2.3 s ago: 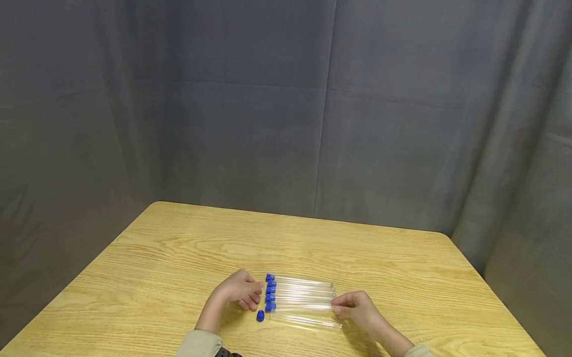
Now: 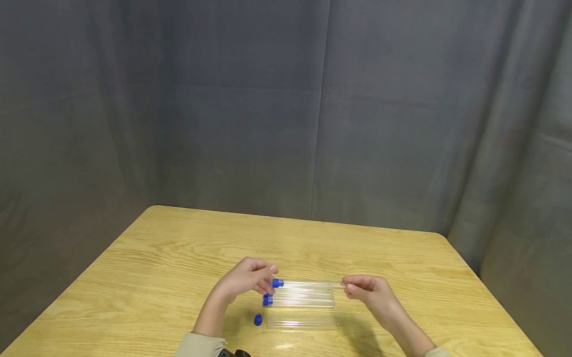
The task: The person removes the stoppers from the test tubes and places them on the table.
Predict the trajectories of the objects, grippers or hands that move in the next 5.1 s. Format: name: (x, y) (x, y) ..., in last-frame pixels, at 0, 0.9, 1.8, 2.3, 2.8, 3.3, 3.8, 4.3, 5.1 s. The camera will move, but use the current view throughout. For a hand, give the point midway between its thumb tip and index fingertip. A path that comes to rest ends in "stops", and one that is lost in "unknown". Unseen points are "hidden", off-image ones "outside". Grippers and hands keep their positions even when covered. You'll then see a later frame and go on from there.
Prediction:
clear test tube: (315, 285) (317, 278) (312, 275) (311, 275) (310, 273) (312, 275) (315, 278) (321, 276) (318, 281)
blue stopper: (278, 283) (279, 274) (274, 268) (273, 268) (271, 265) (272, 267) (274, 273) (267, 272) (268, 272)

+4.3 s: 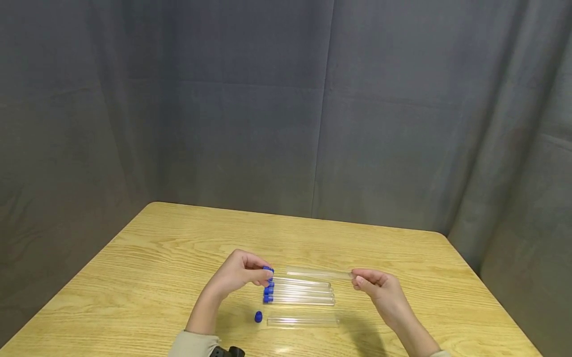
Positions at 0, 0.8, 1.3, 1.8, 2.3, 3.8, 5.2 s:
clear test tube: (322, 275) (318, 279) (313, 285) (310, 293) (308, 299) (304, 308) (303, 312)
right hand: (349, 270) (346, 274) (341, 278) (338, 283) (336, 289) (329, 298) (328, 304)

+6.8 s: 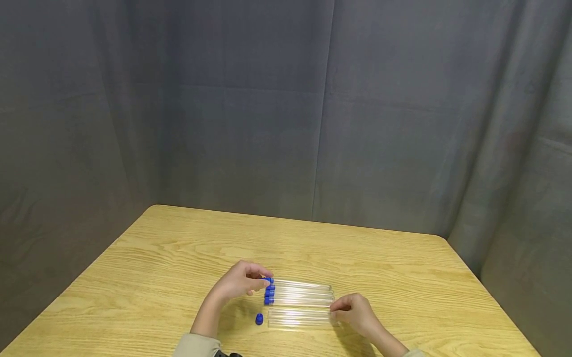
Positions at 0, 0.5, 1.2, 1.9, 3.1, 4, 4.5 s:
blue stopper: (266, 280) (266, 283) (265, 294) (264, 302) (261, 309) stops
left hand: (274, 273) (271, 276) (269, 288) (266, 296) (264, 301) (260, 302) (260, 292)

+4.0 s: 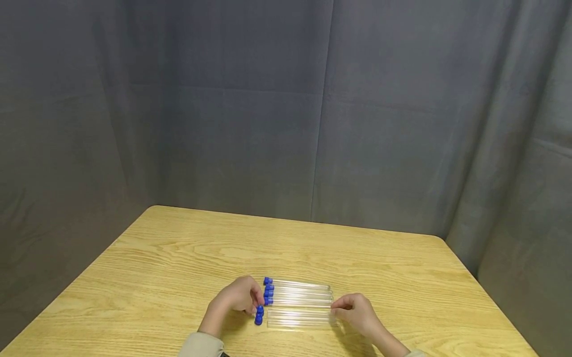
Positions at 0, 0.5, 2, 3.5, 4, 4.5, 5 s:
left hand: (259, 302) (259, 293) (264, 281) stops

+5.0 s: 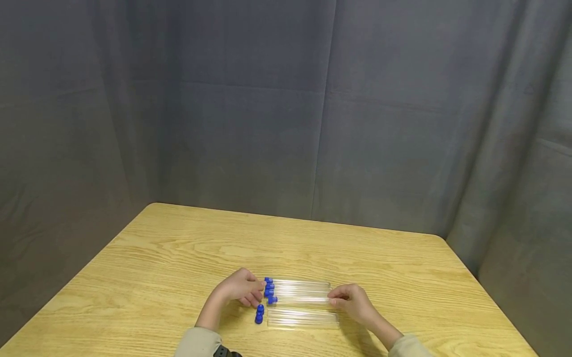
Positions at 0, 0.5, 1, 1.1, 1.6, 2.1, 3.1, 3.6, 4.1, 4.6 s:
clear test tube: (307, 299) (311, 299) (316, 289) (317, 286) (317, 279) (317, 275) (314, 270) (315, 270) (316, 270) (320, 271)
blue stopper: (273, 300) (277, 304) (282, 290) (283, 286) (283, 278) (281, 271) (278, 263) stops
left hand: (267, 282) (268, 282) (270, 278) (270, 278) (278, 264) (284, 259) stops
right hand: (328, 293) (333, 287) (341, 278) (342, 276) (344, 271) (345, 269) (343, 266) (343, 267) (345, 268) (348, 267)

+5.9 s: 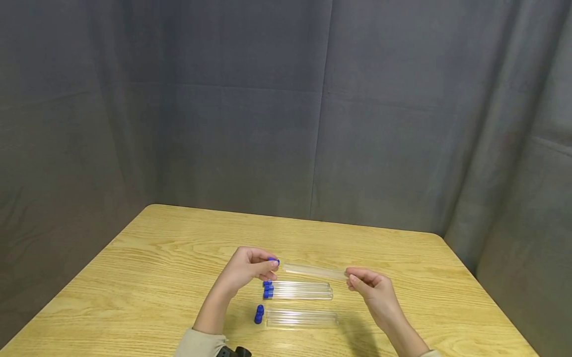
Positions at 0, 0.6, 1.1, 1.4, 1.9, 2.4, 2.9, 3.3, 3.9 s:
clear test tube: (318, 272) (313, 280) (311, 284) (311, 288) (310, 292) (309, 294) (306, 297) (304, 301) (303, 305)
blue stopper: (273, 262) (273, 261) (273, 262) (274, 263) (272, 263) (271, 266) (268, 268) (269, 271) (266, 280)
left hand: (280, 258) (279, 258) (280, 258) (280, 259) (279, 261) (277, 261) (275, 265) (275, 267) (270, 275)
right hand: (344, 270) (340, 275) (339, 278) (338, 280) (337, 282) (335, 284) (332, 288) (329, 290) (325, 296)

